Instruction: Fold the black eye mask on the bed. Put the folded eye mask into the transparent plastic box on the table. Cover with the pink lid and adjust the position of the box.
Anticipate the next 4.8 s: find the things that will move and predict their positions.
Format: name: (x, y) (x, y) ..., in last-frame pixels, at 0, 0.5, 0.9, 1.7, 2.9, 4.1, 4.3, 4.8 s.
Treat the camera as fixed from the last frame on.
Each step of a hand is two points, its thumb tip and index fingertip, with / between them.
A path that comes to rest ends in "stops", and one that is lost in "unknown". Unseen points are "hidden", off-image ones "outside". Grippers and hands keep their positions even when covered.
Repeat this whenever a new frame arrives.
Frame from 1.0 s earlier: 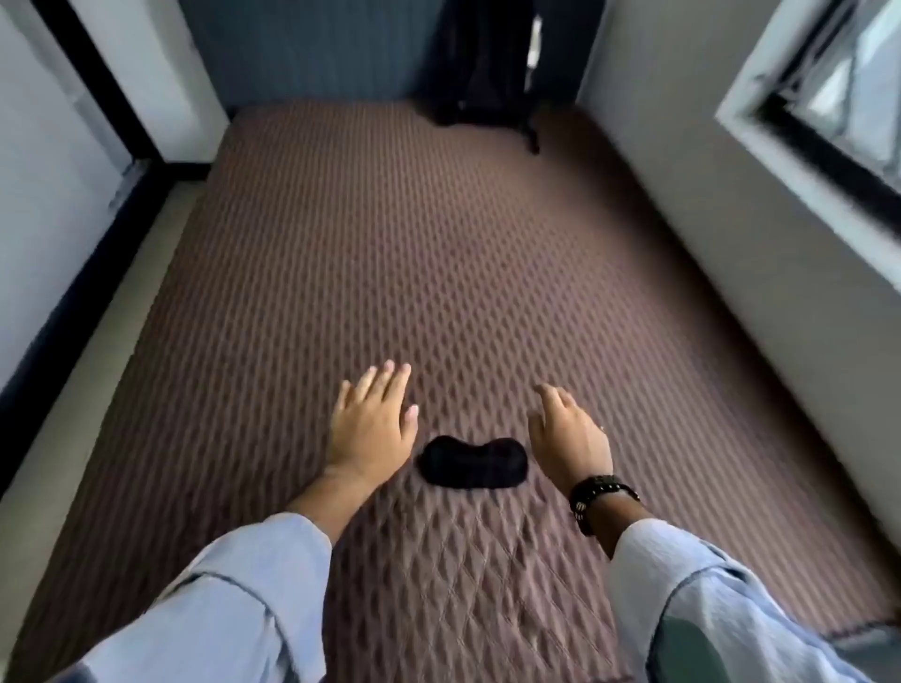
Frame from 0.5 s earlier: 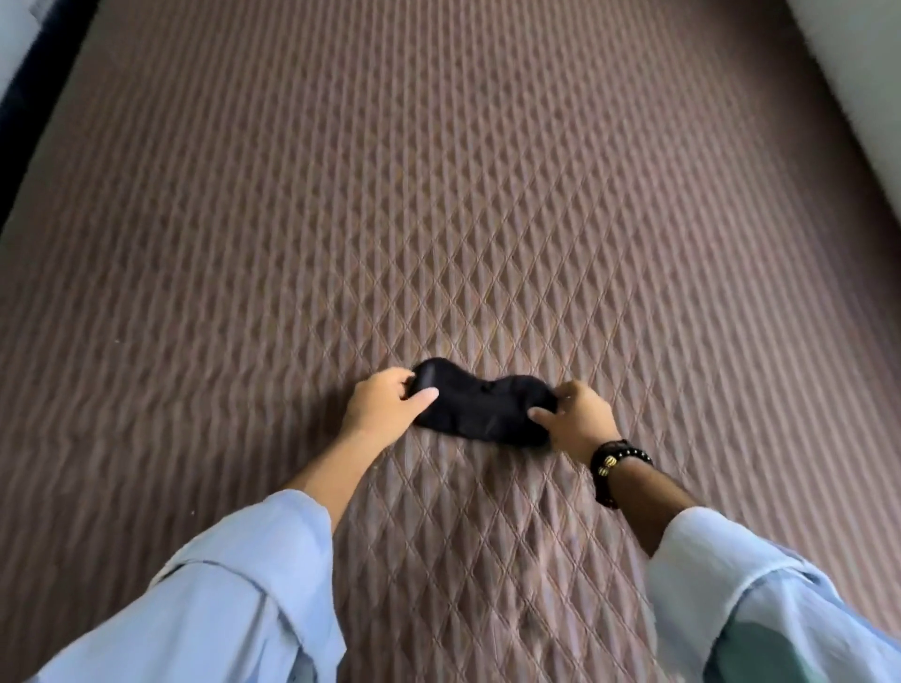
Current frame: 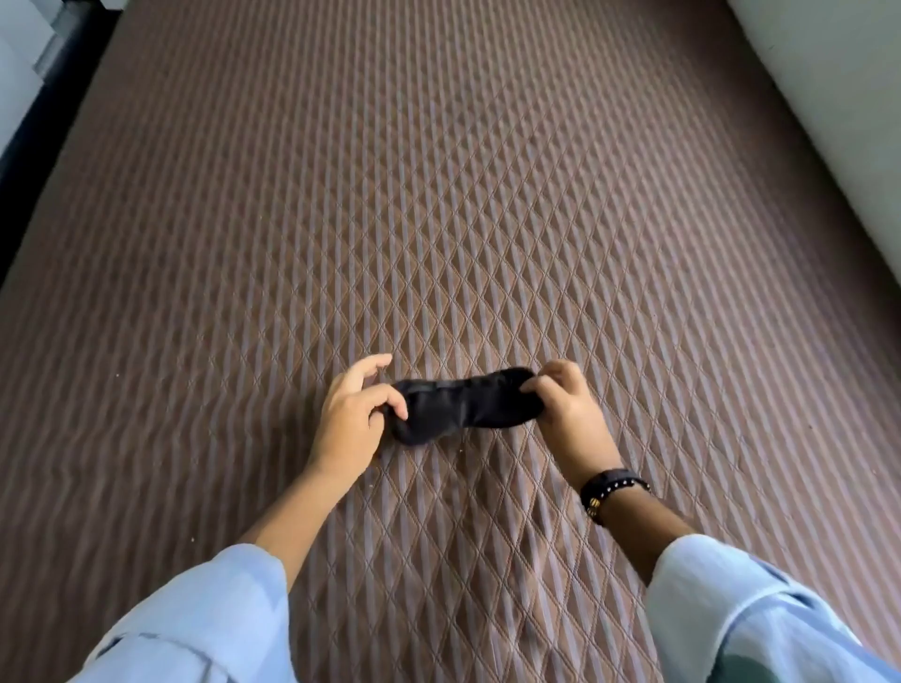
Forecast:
black eye mask: (465, 404) (452, 431) (458, 432) (489, 430) hidden hidden hidden hidden
left hand: (365, 417)/(397, 420) (398, 424)/(386, 416) (411, 414)/(409, 404) (453, 413)/(457, 395) unknown
right hand: (533, 405)/(528, 390) (516, 456)/(477, 409) (466, 461)/(469, 405) (549, 458)/(553, 446) unknown

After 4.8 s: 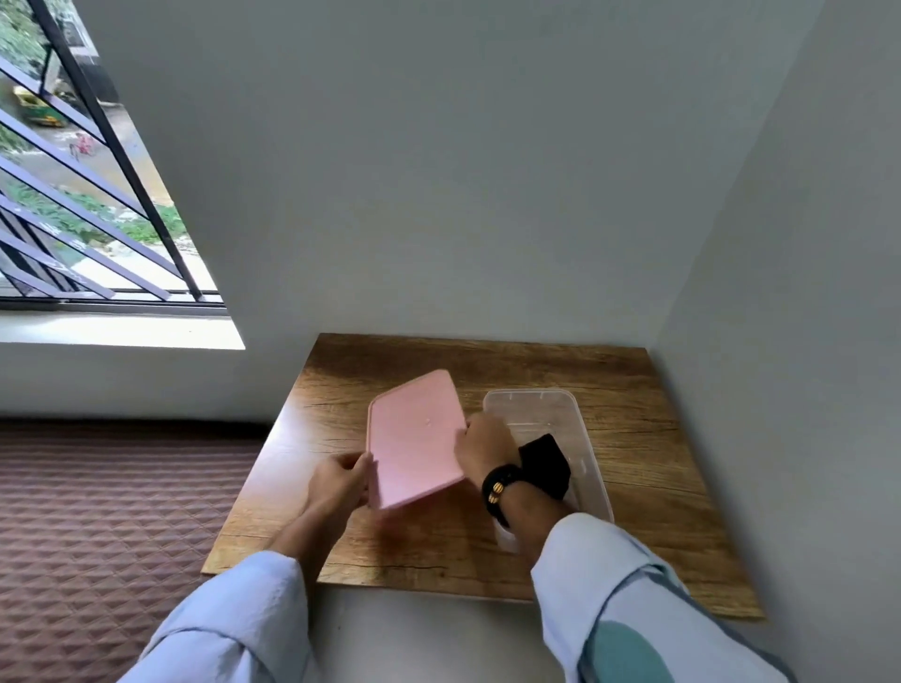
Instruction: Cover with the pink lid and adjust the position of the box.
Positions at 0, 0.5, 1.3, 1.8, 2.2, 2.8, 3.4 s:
pink lid: (417, 439) (542, 456) (532, 455) stops
left hand: (367, 458)/(370, 459) (499, 461)/(501, 472) (500, 432)/(486, 435) (508, 453)/(490, 419) (500, 444)/(489, 417) (497, 425)/(493, 405) (500, 426)/(495, 401)
right hand: (465, 424)/(464, 431) (618, 470)/(607, 471) (587, 431)/(580, 432) (573, 408)/(563, 414) (579, 414)/(575, 429) (562, 391)/(560, 392) (568, 383)/(562, 395)

